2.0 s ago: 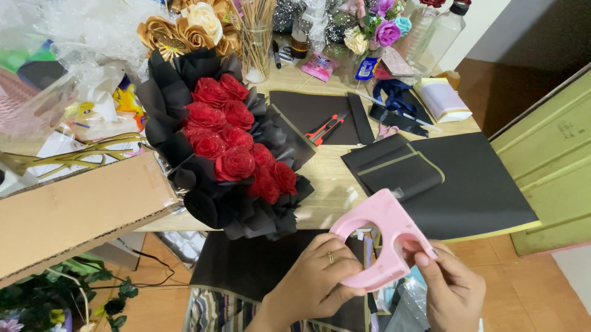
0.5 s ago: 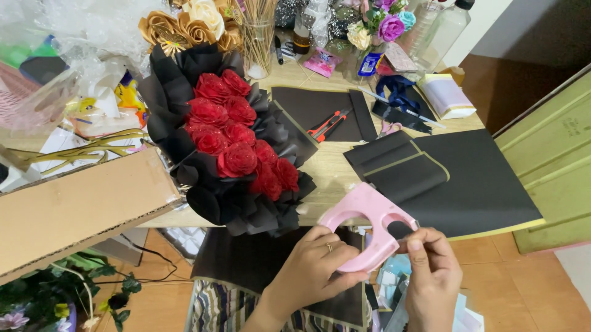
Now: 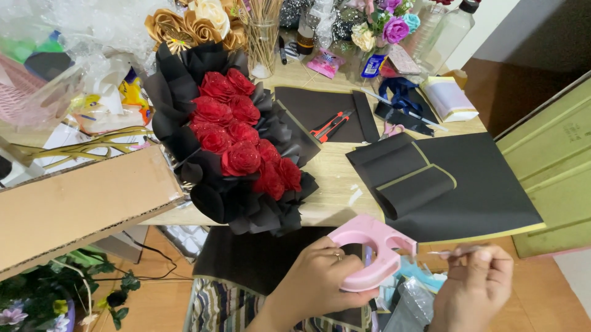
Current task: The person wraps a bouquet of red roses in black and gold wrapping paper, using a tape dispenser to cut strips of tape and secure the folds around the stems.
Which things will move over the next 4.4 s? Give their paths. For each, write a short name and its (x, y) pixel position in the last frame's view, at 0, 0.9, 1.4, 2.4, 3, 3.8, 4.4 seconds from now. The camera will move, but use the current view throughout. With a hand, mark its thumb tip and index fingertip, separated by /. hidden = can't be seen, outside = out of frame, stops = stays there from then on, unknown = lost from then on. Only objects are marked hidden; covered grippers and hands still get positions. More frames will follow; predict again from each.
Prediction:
pink tape dispenser: (371, 251) (373, 286) (355, 141) (350, 115) stops
black gold-edged wrapping paper sheet: (401, 175) (401, 175) (401, 175) (401, 175) (483, 186) (444, 156) (436, 194)
strip of clear tape: (445, 252) (419, 232) (561, 260) (501, 270) (523, 277) (437, 224) hidden
left hand: (376, 286)/(341, 278) (367, 311)/(343, 298) (365, 169)/(363, 177) (367, 128)/(371, 118) (371, 140)/(370, 141) (376, 190)/(374, 188) (362, 208)/(355, 207)
right hand: (483, 251)/(480, 253) (425, 242)/(449, 235) (486, 248)/(569, 273) (456, 266)/(477, 257) (479, 272)/(500, 263) (415, 237)/(409, 226) (436, 241)/(429, 230)

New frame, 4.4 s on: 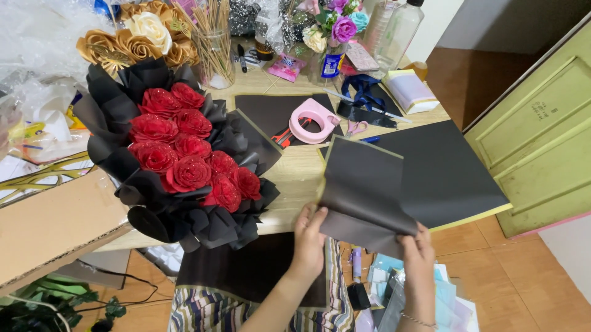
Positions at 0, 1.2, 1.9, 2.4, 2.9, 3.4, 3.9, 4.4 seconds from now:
strip of clear tape: hidden hidden (445, 199) (411, 213) (417, 226) (423, 229) (444, 243) (439, 247)
left hand: (327, 210)/(320, 209) (319, 226)/(366, 207) (345, 228)/(357, 218) (359, 222)/(351, 226) (329, 195)/(339, 195) (332, 190)/(331, 191) (320, 176)/(317, 178) (321, 172)/(317, 175)
right hand: (404, 234)/(398, 224) (431, 226)/(423, 237) (415, 221)/(423, 210) (389, 241)/(386, 239) (400, 250)/(395, 246) (413, 253)/(409, 245) (421, 251)/(419, 264) (420, 253)/(417, 265)

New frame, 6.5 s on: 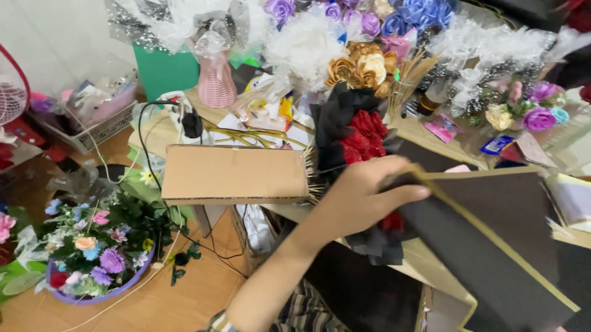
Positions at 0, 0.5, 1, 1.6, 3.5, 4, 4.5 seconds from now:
black gold-edged wrapping paper sheet: (485, 247) (294, 268) (297, 286) (322, 284) (519, 311) (498, 317) (496, 316)
left hand: (424, 191)/(428, 189) (242, 268)/(247, 271) (260, 265)/(264, 263) (285, 265)/(291, 268) (510, 232)/(501, 241) (493, 240)/(486, 244) (474, 232)/(470, 213)

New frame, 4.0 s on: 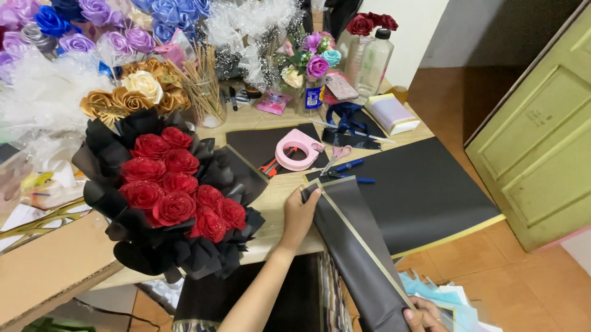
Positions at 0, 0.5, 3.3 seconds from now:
black gold-edged wrapping paper sheet: (356, 249) (354, 250) (320, 192)
left hand: (318, 191)/(317, 196) (304, 192)/(294, 177) (335, 202)/(330, 199)
right hand: (408, 311)/(399, 315) (409, 298)/(404, 301) (351, 94)/(367, 82)

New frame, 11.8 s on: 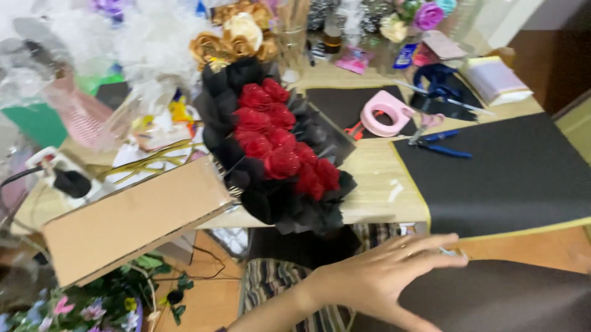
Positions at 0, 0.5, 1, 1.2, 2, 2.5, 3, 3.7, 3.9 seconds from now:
black gold-edged wrapping paper sheet: hidden (530, 271) (508, 179) (470, 180) (422, 202) (422, 201) (421, 196) stops
strip of clear tape: hidden hidden hidden hidden (550, 252) (527, 246) (507, 239) (516, 233) (520, 225)
left hand: outside/(459, 260) (512, 289)/(525, 272) (466, 170)/(502, 157) (438, 167)/(466, 164) (418, 233)/(420, 188) (426, 212)/(419, 187) (416, 200)/(406, 174) (409, 189)/(402, 169) (408, 189)/(402, 170)

